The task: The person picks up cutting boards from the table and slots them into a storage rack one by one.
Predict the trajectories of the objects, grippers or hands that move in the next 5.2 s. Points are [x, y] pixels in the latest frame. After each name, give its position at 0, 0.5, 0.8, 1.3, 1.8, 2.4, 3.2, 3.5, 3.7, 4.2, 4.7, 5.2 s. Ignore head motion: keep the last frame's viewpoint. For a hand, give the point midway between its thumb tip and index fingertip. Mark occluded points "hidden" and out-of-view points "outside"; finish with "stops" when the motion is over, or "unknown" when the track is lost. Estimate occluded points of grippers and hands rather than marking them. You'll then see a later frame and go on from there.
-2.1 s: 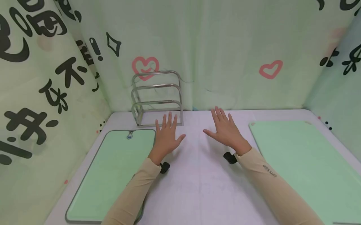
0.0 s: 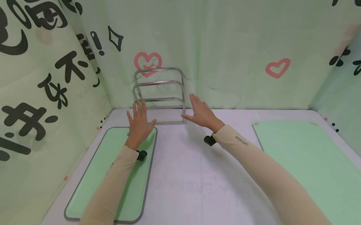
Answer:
metal wire storage rack: [160, 96] [160, 96] [160, 96] [160, 96] [160, 96] [159, 96] [160, 96] [165, 97] [166, 97] [170, 98] [172, 97] [175, 97]
left hand: [155, 110] [153, 105] [151, 102] [147, 98] [143, 98] [142, 99] [144, 100] [148, 102] [149, 102] [152, 105] [155, 105] [157, 105]

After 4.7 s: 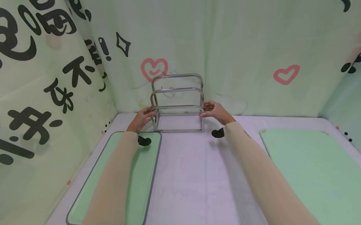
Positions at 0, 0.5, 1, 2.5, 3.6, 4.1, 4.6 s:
metal wire storage rack: [178, 103] [180, 103] [185, 103] [198, 104] [204, 106] [205, 107] [207, 109]
left hand: [160, 110] [162, 110] [167, 111] [180, 111] [185, 114] [186, 115] [187, 117]
right hand: [205, 110] [209, 110] [213, 111] [226, 112] [232, 114] [233, 116] [235, 118]

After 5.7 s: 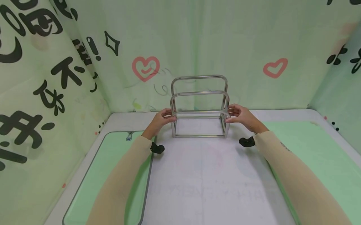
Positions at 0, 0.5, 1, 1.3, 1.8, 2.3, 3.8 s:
left hand: [181, 115] [180, 115] [179, 112] [177, 110] [178, 109] [191, 115] [242, 137]
right hand: [229, 115] [229, 114] [230, 114] [235, 113] [243, 115] [248, 119] [292, 130]

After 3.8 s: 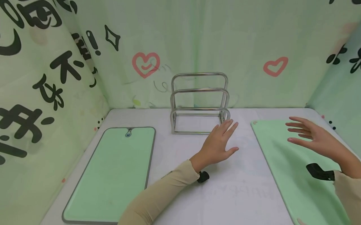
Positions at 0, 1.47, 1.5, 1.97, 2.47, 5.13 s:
right hand: [290, 129] [312, 136] [313, 136] [322, 137] [331, 137] unknown

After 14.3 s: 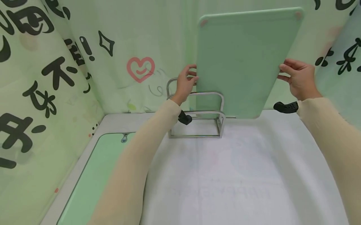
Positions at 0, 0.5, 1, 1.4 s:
green cutting board with pink corners: [241, 68] [236, 68] [224, 69] [218, 69]
left hand: [204, 73] [199, 73] [190, 74] [184, 74]
right hand: [283, 63] [276, 63] [265, 63] [259, 63]

